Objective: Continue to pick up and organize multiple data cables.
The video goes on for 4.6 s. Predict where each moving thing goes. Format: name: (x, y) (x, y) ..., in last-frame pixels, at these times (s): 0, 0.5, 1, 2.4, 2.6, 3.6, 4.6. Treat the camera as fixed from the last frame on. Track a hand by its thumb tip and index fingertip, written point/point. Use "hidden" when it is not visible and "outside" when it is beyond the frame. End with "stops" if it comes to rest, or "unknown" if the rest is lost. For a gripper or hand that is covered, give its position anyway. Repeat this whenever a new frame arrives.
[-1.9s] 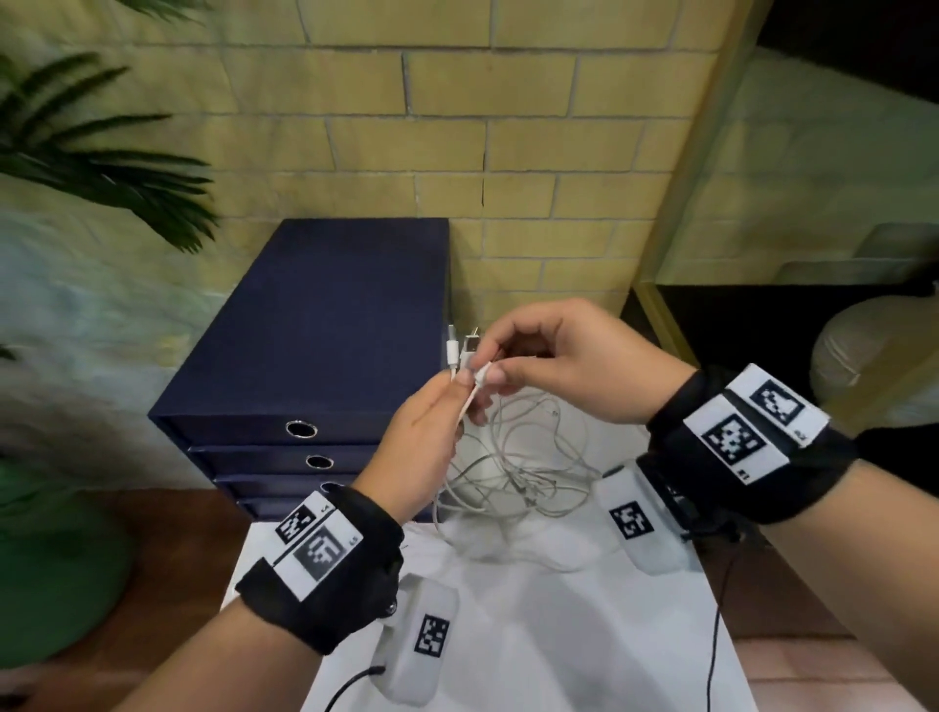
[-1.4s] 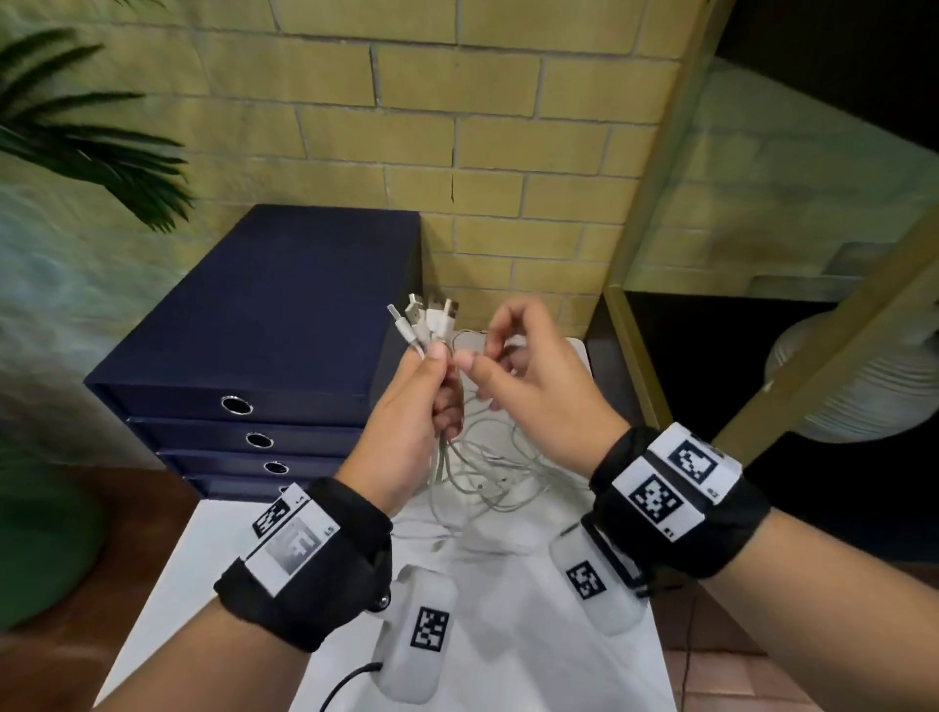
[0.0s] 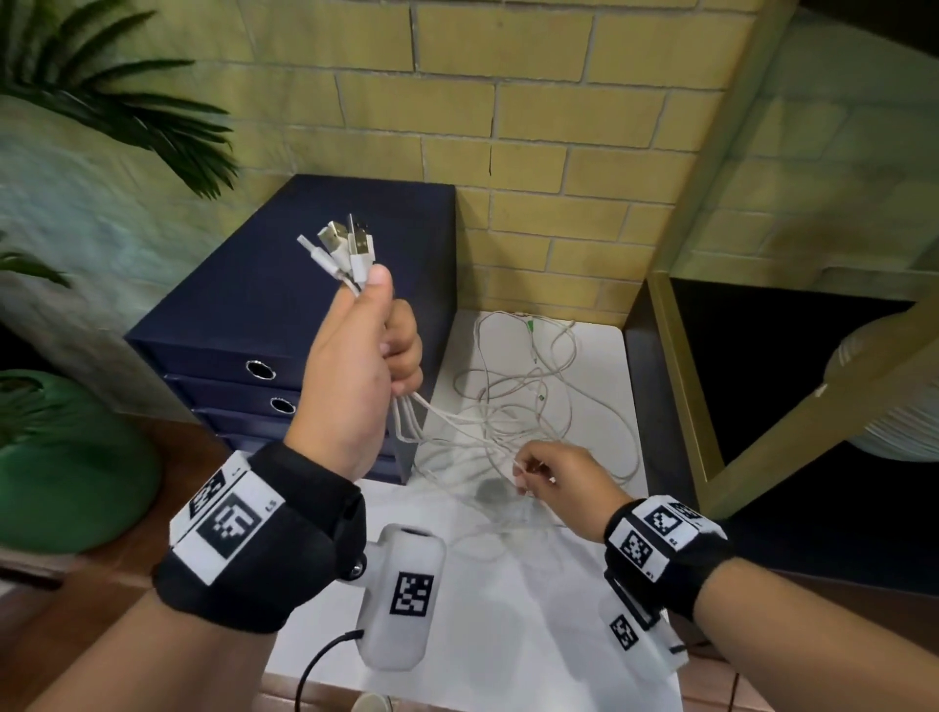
bunch of white data cables: (433, 418) (401, 439) (410, 450) (372, 417) (363, 415) (371, 423) (418, 407)
left hand: (375, 270)/(392, 308) (353, 292)/(335, 331) (406, 337)/(381, 353) (323, 252)/(352, 283) (302, 249)/(332, 277) (267, 257)/(254, 304) (312, 240)/(296, 297)
right hand: (521, 475)/(518, 483) (511, 420)/(514, 425) (495, 386)/(498, 387) (425, 464)/(422, 436) (440, 418)/(433, 424) (595, 292)/(585, 262) (505, 398)/(509, 391)

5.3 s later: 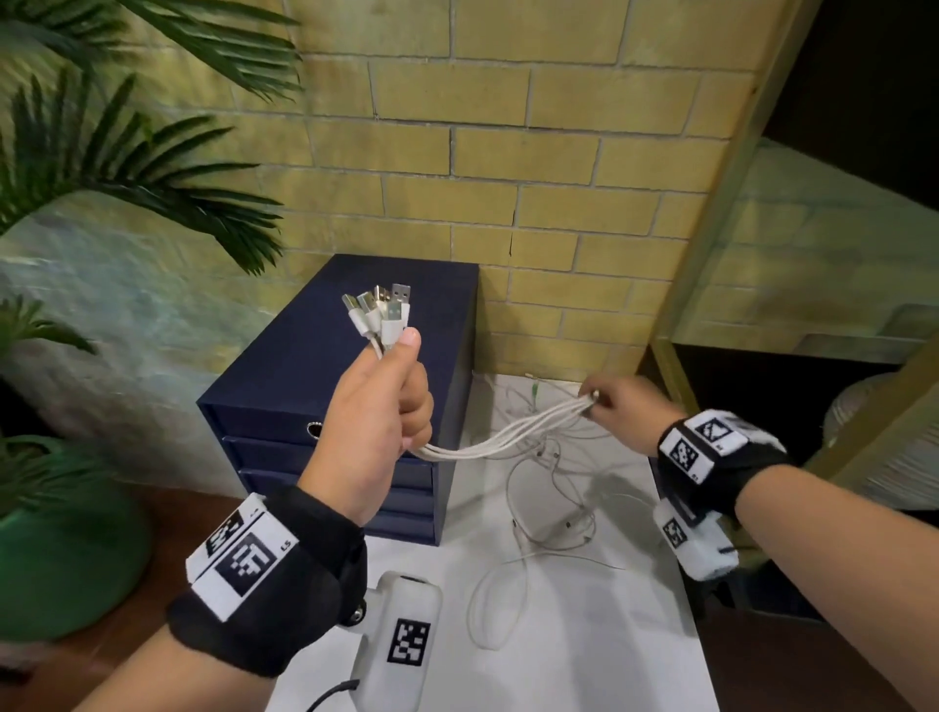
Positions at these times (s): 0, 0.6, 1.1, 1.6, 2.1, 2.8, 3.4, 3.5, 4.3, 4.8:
bunch of white data cables: (484, 445) (451, 487) (437, 511) (445, 525) (442, 533) (442, 529) (435, 524) (440, 515) (481, 436) (455, 418)
left hand: (409, 333)/(384, 375) (379, 360)/(384, 387) (390, 392)/(379, 426) (401, 414)/(386, 448) (404, 420)/(389, 451) (403, 415)/(389, 445) (403, 414)/(387, 441) (405, 404)/(389, 430) (505, 350)/(517, 335) (434, 289)/(452, 340)
right hand: (580, 406)/(580, 411) (548, 603)/(529, 558) (522, 577)/(521, 557) (526, 580)/(524, 575) (516, 608)/(519, 602) (523, 565)/(542, 595) (507, 620)/(517, 617) (508, 607)/(507, 612) (484, 340)/(475, 323) (465, 442)/(491, 457)

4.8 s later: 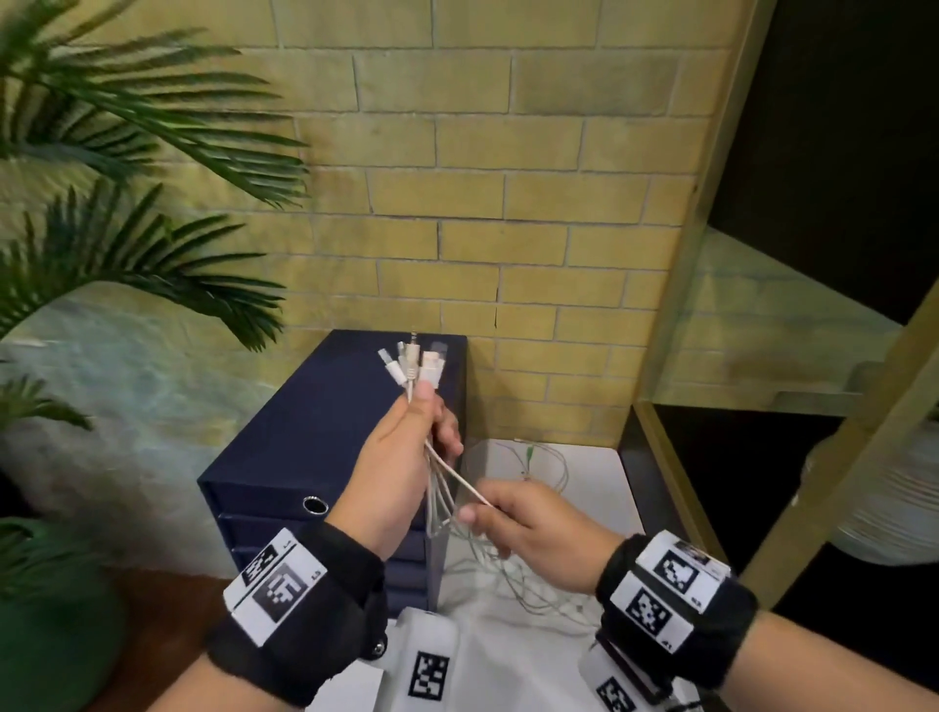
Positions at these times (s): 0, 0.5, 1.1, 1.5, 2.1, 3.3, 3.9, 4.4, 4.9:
bunch of white data cables: (443, 492) (418, 519) (428, 528) (430, 577) (424, 572) (455, 508) (421, 579) (417, 578) (413, 556)
left hand: (422, 375)/(439, 421) (338, 360)/(366, 404) (367, 376)/(358, 431) (400, 439)/(391, 479) (404, 436)/(401, 472) (352, 400)/(343, 464) (341, 443)/(339, 493) (332, 438)/(337, 484) (309, 414)/(325, 454)
right hand: (454, 514)/(478, 528) (588, 462)/(597, 489) (570, 408)/(560, 401) (569, 568)/(547, 564) (442, 615)/(405, 611) (555, 404)/(546, 394) (573, 590)/(559, 565) (605, 664)/(590, 673) (566, 642)/(570, 644)

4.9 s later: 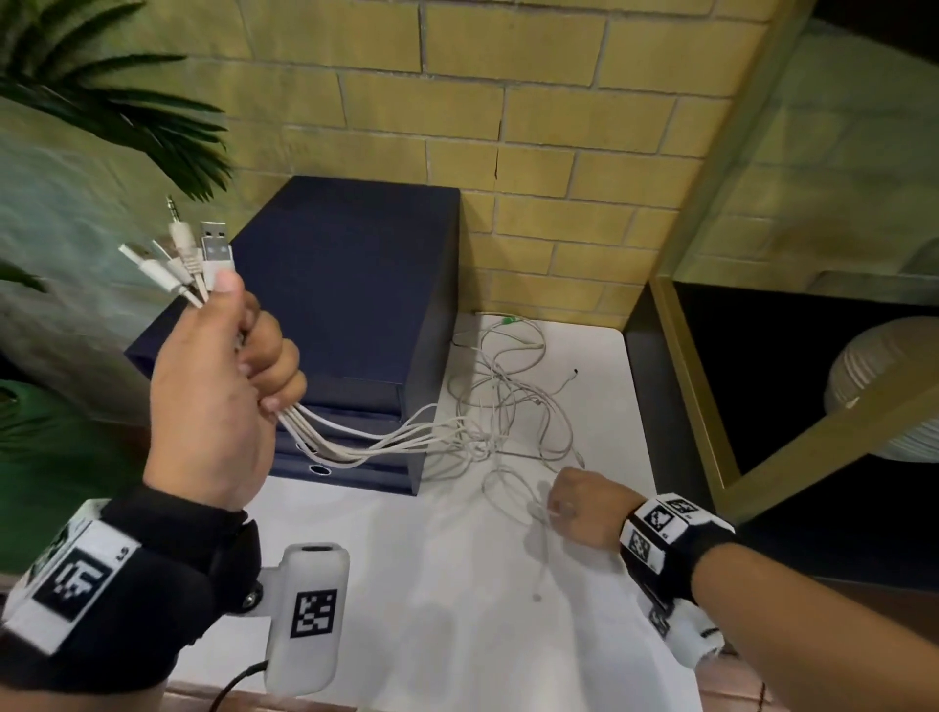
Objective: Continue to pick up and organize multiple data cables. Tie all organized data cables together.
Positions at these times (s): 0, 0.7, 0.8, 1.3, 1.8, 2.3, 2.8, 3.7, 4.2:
bunch of white data cables: (384, 443) (387, 444) (388, 440) (409, 430) (406, 443) (414, 455) (428, 436) (460, 443) (466, 430)
left hand: (219, 273)/(244, 328) (243, 271)/(261, 327) (244, 269)/(259, 324) (276, 273)/(290, 323) (295, 278)/(301, 328) (331, 292)/(321, 343) (371, 283)/(391, 318) (433, 300)/(463, 343) (452, 277)/(478, 324)
right hand: (549, 520)/(553, 520) (528, 421)/(522, 414) (539, 424)/(522, 426) (533, 495)/(524, 469) (556, 419)/(542, 401) (556, 446)/(550, 439) (474, 334)/(475, 312) (404, 267)/(401, 230) (430, 238)/(412, 177)

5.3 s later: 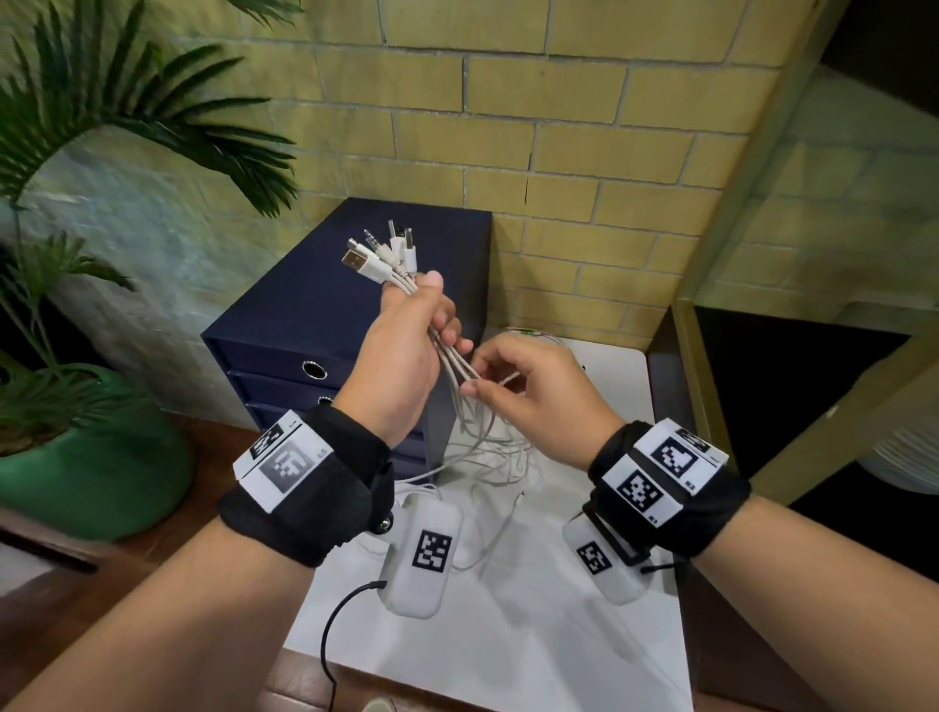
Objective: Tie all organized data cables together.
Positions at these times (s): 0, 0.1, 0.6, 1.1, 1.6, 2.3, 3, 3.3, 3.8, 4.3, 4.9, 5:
bunch of white data cables: (461, 385) (458, 383) (435, 412) (479, 419) (478, 409) (386, 389) (370, 427) (415, 392) (441, 304) (538, 239) (542, 245) (543, 245)
left hand: (428, 276)/(439, 276) (428, 273)/(438, 273) (380, 237)/(391, 286) (534, 313)/(504, 321) (512, 300)/(518, 282) (327, 189)/(315, 210) (337, 232)/(339, 253) (387, 223)/(404, 248) (329, 225)/(364, 258) (391, 309)/(401, 363) (517, 243)/(494, 299) (498, 242)/(480, 298)
right hand: (463, 384)/(473, 381) (467, 374)/(478, 377) (554, 386)/(560, 412) (518, 313)/(507, 336) (509, 280)/(512, 309) (589, 315)/(581, 336) (592, 388)/(570, 348) (411, 419)/(407, 327) (460, 322)/(507, 351) (536, 181)/(590, 247) (507, 271)/(533, 273) (523, 275)/(529, 284)

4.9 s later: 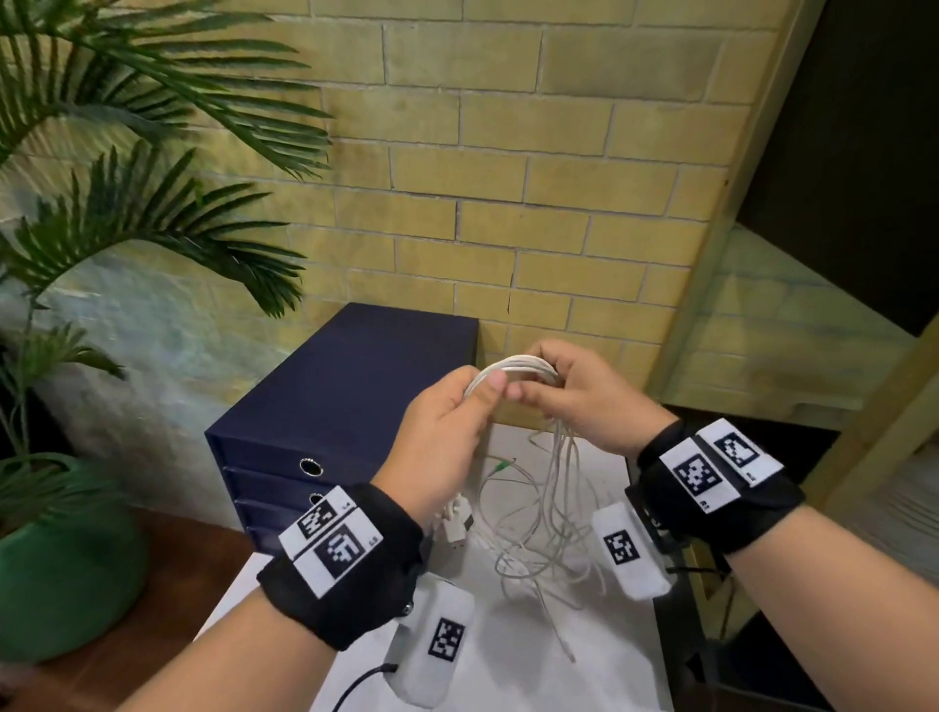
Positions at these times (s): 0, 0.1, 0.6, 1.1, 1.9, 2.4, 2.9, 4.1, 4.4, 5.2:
bunch of white data cables: (525, 367) (526, 365) (529, 321) (523, 355) (528, 336) (507, 395) (526, 401) (542, 420) (525, 402) (527, 418)
left hand: (505, 367)/(486, 412) (490, 365)/(475, 411) (445, 348)/(438, 400) (435, 338)/(451, 392) (520, 400)/(495, 420) (542, 424)/(523, 467) (570, 406)/(526, 461) (579, 460)/(551, 498) (554, 420)/(525, 470) (570, 434)/(540, 502)
right hand: (497, 387)/(518, 387) (509, 387)/(515, 394) (593, 315)/(595, 327) (544, 441)/(560, 449) (569, 249)/(558, 297) (509, 265)/(530, 301) (526, 267)/(522, 307) (581, 196)/(566, 258) (544, 240)/(531, 286) (564, 234)/(549, 274)

